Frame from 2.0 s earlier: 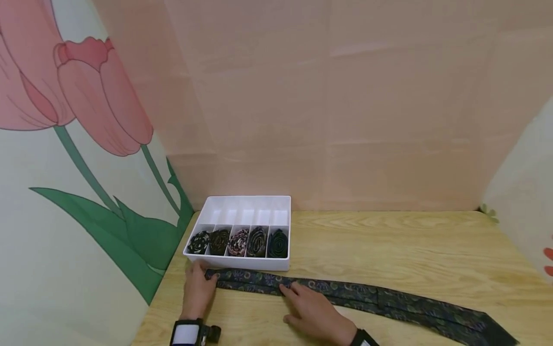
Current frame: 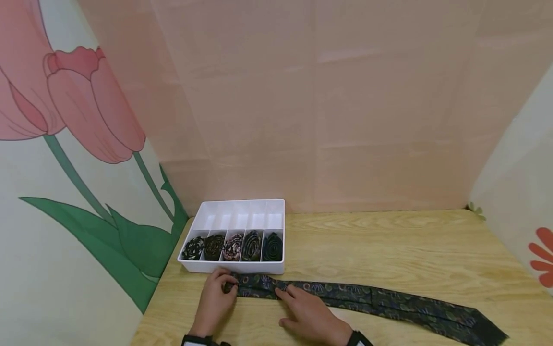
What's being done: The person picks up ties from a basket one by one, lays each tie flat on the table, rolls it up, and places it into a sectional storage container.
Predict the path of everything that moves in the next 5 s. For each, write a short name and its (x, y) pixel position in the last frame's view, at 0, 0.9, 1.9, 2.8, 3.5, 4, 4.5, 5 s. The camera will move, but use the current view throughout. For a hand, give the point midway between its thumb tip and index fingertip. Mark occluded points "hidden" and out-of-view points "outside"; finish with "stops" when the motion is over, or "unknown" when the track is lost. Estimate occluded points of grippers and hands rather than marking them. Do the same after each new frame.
left hand: (250, 286) (256, 294) (252, 288) (259, 289) (265, 296) (267, 296) (268, 296) (272, 295)

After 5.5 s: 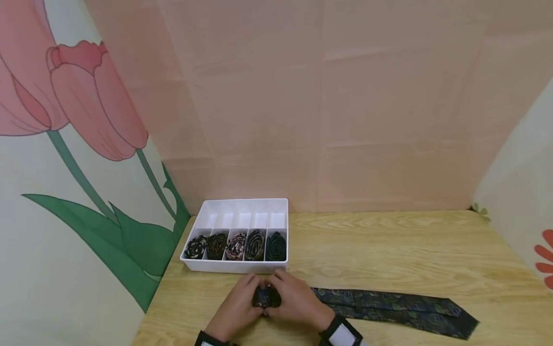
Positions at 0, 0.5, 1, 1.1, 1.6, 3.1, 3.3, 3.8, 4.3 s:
dark floral patterned tie: (359, 304) (360, 304) (358, 304) (357, 304) (355, 304) (289, 297) (292, 298) (292, 301) (289, 304)
left hand: (277, 299) (281, 299) (287, 299) (286, 299) (289, 297) (301, 296) (303, 296) (303, 301) (300, 304)
right hand: (279, 298) (283, 300) (288, 297) (289, 298) (292, 299) (303, 298) (309, 303) (310, 309) (302, 309)

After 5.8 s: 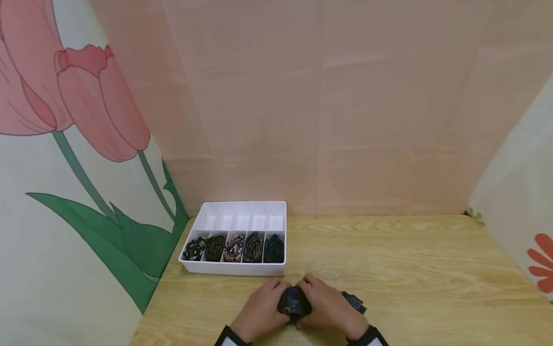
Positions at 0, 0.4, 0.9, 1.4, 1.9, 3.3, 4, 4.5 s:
dark floral patterned tie: (294, 303) (297, 300) (297, 302) (296, 303) (296, 303) (299, 294) (272, 231) (273, 210)
left hand: (305, 302) (305, 301) (306, 301) (307, 300) (309, 304) (314, 295) (289, 234) (287, 209)
right hand: (308, 307) (314, 308) (314, 307) (314, 309) (310, 307) (314, 298) (314, 289) (312, 289)

